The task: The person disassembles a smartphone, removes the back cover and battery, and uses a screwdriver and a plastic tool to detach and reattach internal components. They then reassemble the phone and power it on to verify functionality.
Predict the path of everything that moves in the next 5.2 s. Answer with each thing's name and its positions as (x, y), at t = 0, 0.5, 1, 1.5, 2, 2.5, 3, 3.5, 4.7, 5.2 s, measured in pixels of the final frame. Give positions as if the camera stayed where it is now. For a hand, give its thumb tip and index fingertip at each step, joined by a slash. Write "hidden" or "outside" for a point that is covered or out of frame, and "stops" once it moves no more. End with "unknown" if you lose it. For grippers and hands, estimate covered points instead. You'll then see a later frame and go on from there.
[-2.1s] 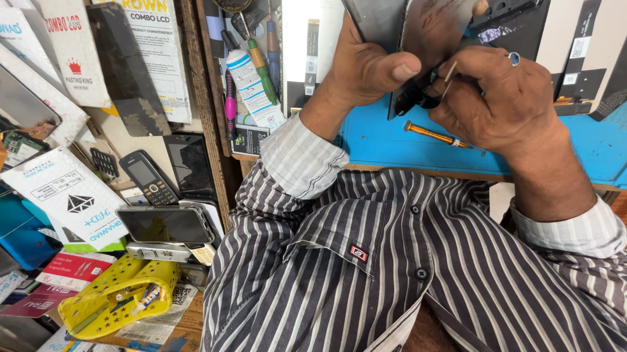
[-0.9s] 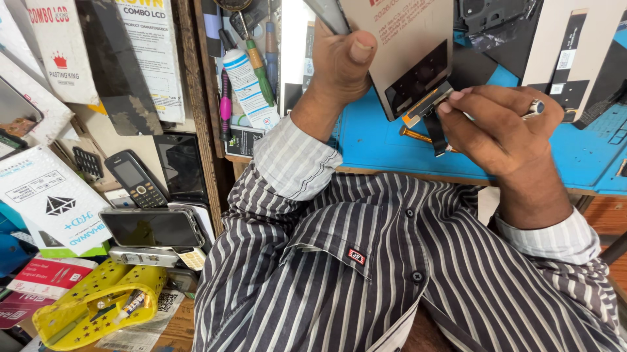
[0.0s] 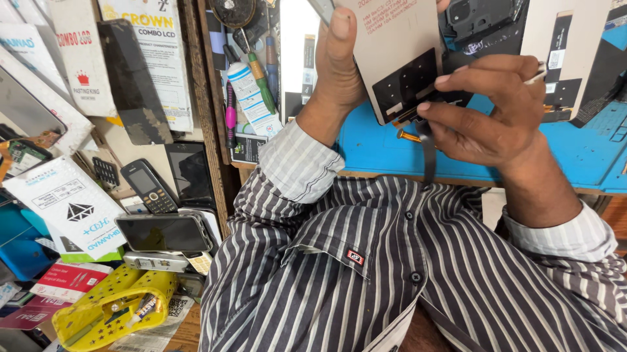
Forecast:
replacement phone screen with beige back and flex cable: (397, 39) (408, 36) (410, 29) (408, 24) (398, 20) (402, 20) (401, 10) (413, 22) outside (517, 49)
opened smartphone chassis with battery: (323, 10) hidden hidden hidden hidden outside outside outside outside (385, 7)
left hand: (342, 31)/(412, 1) (361, 3)/outside (362, 2)/(437, 2) outside outside (344, 6)/outside (342, 4)/outside (353, 43)/outside outside outside
right hand: (430, 104)/(425, 108) (422, 104)/(438, 86) (416, 96)/(435, 80) (412, 80)/(464, 16) (458, 60)/(484, 17) (429, 76)/(451, 44) (421, 92)/(458, 41) (495, 90)/(450, 55) (613, 107)/(593, 49) (499, 139)/(547, 81)

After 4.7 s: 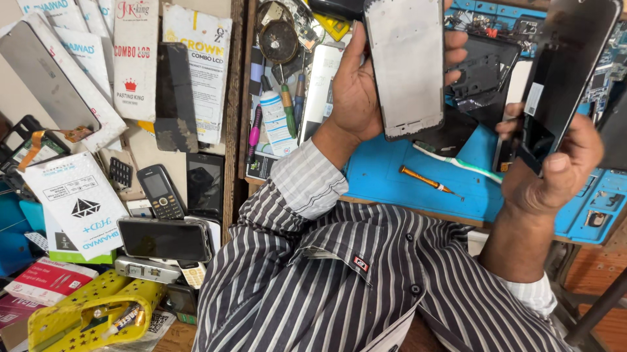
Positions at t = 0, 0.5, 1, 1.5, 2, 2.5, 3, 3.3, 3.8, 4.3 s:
replacement phone screen with beige back and flex cable: (564, 73) (489, 109) (465, 114) (460, 117) (456, 118) (443, 99) (529, 89) (443, 84) stops
opened smartphone chassis with battery: (407, 59) (396, 66) (395, 69) (398, 68) (397, 69) (399, 71) (410, 72) (412, 75) (419, 81) (427, 93)
left hand: (355, 24)/(436, 16) (332, 24)/(421, 17) (341, 36)/(412, 28) (351, 39)/(414, 27) (351, 39)/(410, 36) (362, 38)/(426, 39) (363, 43)/(423, 33) (368, 41)/(421, 38) (383, 53)/(437, 59) (416, 56)/(437, 47)
right hand: (559, 156)/(542, 116) (477, 175)/(511, 135) (460, 168)/(502, 142) (456, 167)/(499, 143) (456, 168)/(500, 145) (444, 157)/(491, 125) (492, 143)/(542, 106) (433, 140)/(477, 107) (443, 130)/(455, 86) (455, 126)/(454, 89)

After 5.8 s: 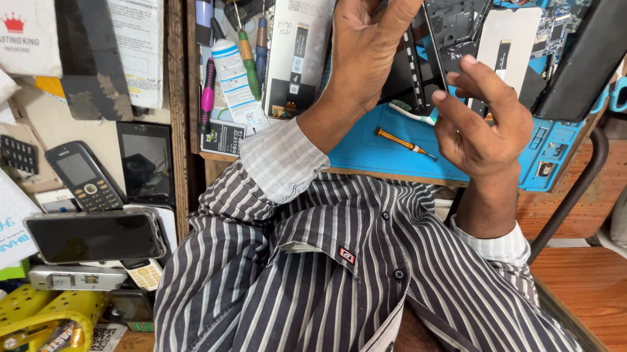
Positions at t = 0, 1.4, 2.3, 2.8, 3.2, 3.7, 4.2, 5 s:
replacement phone screen with beige back and flex cable: (431, 39) (432, 50) (434, 48) (434, 50) (427, 51) (420, 29) (416, 14) hidden
opened smartphone chassis with battery: (411, 54) (420, 55) (419, 55) (421, 57) (417, 57) (411, 37) (410, 21) (416, 32)
left hand: (413, 1)/outside (424, 4)/(423, 9) (424, 14)/(415, 12) (420, 22)/(414, 10) (420, 20)/(415, 15) (401, 23)/outside (353, 13)/outside (385, 24)/outside
right hand: (442, 94)/(442, 89) (446, 102)/(460, 56) (439, 107)/(446, 71) (442, 106)/(444, 74) (436, 106)/(442, 73) (412, 107)/(434, 69) (399, 115)/(431, 70) (424, 100)/(441, 84)

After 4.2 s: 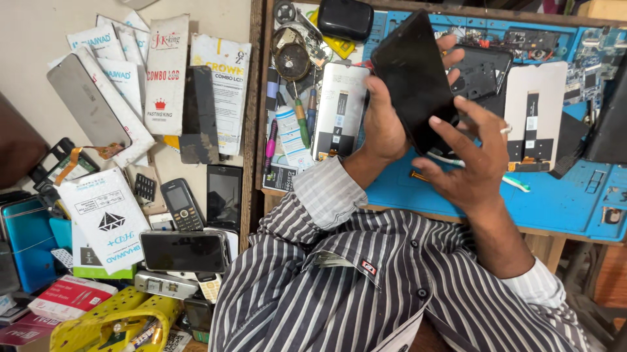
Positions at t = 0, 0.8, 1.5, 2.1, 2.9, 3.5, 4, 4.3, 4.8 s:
opened smartphone chassis with battery: (411, 86) (422, 92) (396, 98) (397, 97) (394, 97) (394, 99) (396, 105) (396, 106) (397, 99)
left hand: (363, 87)/(426, 45) (388, 92)/(413, 40) (341, 80)/(410, 70) (337, 78)/(407, 66) (354, 72)/(410, 69) (357, 72)/(406, 68) (385, 71)/(398, 77) (390, 75)/(398, 75) (388, 82)/(413, 77)
right hand: (413, 156)/(437, 119) (443, 142)/(452, 129) (423, 150)/(442, 133) (425, 141)/(445, 128) (425, 138)/(438, 121) (426, 140)/(439, 123) (431, 139)/(439, 122) (434, 134)/(436, 124) (428, 141)/(438, 126)

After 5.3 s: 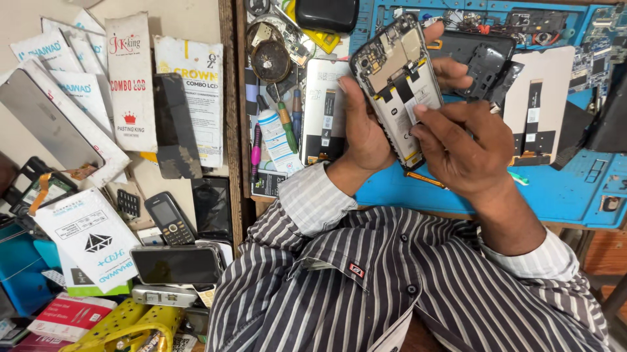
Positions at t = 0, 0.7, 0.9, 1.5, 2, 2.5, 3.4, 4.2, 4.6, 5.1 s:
opened smartphone chassis with battery: (402, 90) (411, 97) (416, 99) (420, 94) (420, 93) (415, 96) (412, 96) (395, 101) (399, 103) (401, 104)
left hand: (335, 87)/(428, 46) (372, 96)/(424, 63) (380, 99)/(432, 62) (396, 100)/(431, 58) (379, 102)/(432, 56) (369, 104)/(430, 51) (398, 115)/(410, 47) (404, 92)/(381, 72) (401, 84)/(386, 73) (405, 81)/(389, 74)
right hand: (412, 128)/(421, 109) (410, 126)/(423, 87) (406, 153)/(429, 87) (404, 134)/(427, 85) (396, 140)/(426, 85) (394, 139)/(430, 72) (412, 128)/(422, 86) (421, 110)/(418, 110) (419, 104)/(418, 105) (420, 102)/(423, 103)

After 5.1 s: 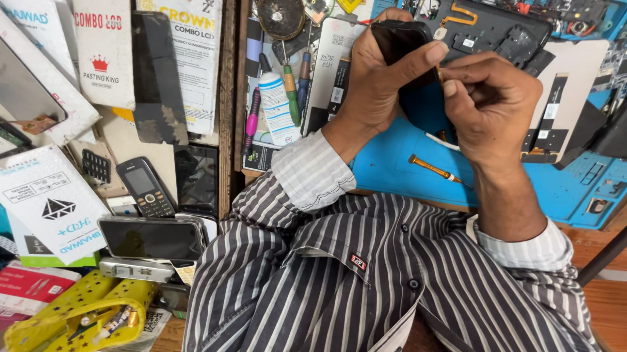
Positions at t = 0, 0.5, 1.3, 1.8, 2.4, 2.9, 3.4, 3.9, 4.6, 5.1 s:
replacement phone screen with beige back and flex cable: (419, 83) (419, 81) (409, 77) (400, 70) (399, 69) (401, 72) (413, 98) (447, 125) (443, 118) (448, 118)
opened smartphone chassis with battery: (424, 78) (423, 76) (414, 72) (406, 66) (404, 66) (406, 70) (420, 97) (455, 120) (450, 113) (455, 112)
left hand: (437, 50)/(417, 39) (433, 51)/(419, 30) (419, 41)/(405, 25) (405, 43)/(387, 21) (404, 47)/(386, 25) (413, 61)/(393, 36) (445, 125)/(428, 82) (471, 155)/(462, 113) (466, 134)/(446, 101) (470, 124)/(454, 96)
right hand: (445, 77)/(446, 80) (447, 76)/(449, 80) (433, 74)/(433, 75) (427, 76)/(423, 72) (428, 79)/(424, 75) (425, 93)/(426, 86) (439, 145)/(447, 134) (464, 163)/(471, 158) (462, 146)/(469, 141) (474, 138)/(480, 139)

